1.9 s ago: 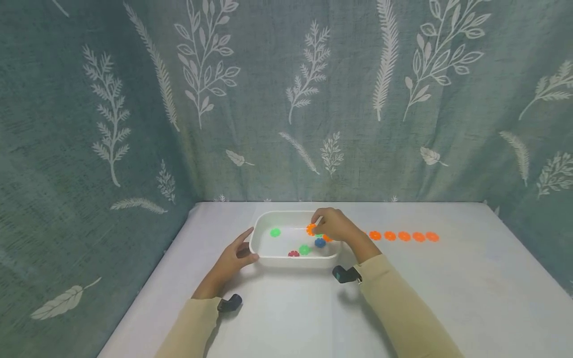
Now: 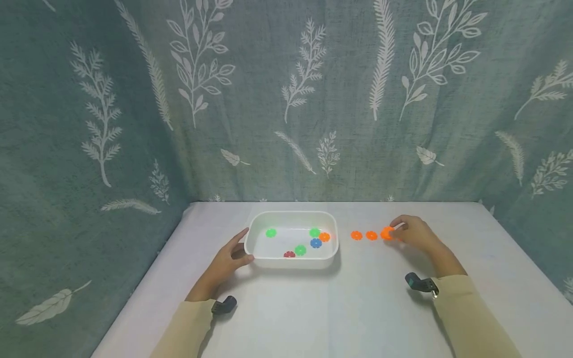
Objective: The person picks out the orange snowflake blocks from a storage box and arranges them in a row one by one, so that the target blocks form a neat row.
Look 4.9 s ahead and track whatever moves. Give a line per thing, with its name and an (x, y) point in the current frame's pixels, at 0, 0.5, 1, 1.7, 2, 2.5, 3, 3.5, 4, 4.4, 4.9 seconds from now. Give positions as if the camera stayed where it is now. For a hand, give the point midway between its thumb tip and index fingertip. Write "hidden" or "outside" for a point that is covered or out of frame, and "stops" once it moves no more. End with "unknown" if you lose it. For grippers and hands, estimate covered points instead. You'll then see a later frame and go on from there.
orange snowflake block: (388, 232) (406, 233) (423, 232) (440, 232) (442, 234) stops
right hand: (382, 230) (400, 233) (418, 232) (437, 231) (439, 233) (441, 233) (440, 234) (439, 234) (440, 230) (424, 223) (387, 212)

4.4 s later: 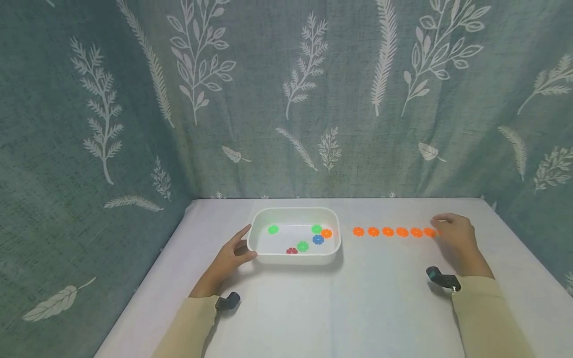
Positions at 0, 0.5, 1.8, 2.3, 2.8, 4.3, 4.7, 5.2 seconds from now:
orange snowflake block: (326, 234) (326, 234) (326, 234) (317, 236) (309, 239) (299, 233) (302, 224) (321, 217)
right hand: (426, 219) (389, 209) (300, 216) (293, 222) (293, 223) (292, 234) (294, 226) (312, 219)

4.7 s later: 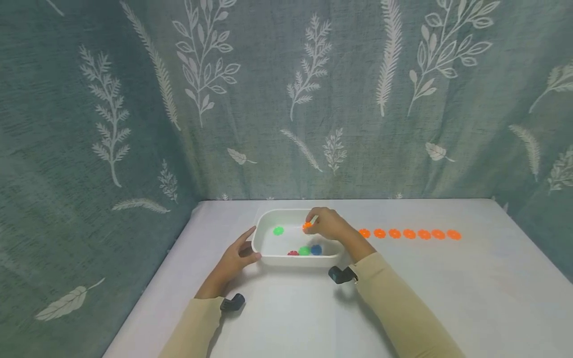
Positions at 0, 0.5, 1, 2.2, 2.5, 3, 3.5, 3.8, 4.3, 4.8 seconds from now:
orange snowflake block: (307, 226) (326, 219) (351, 220) (413, 224) (425, 227) (443, 229) (460, 228) (468, 229) (470, 231) (471, 233)
right hand: (299, 227) (316, 220) (341, 220) (401, 224) (413, 228) (434, 228) (452, 227) (459, 228) (462, 230) (463, 233)

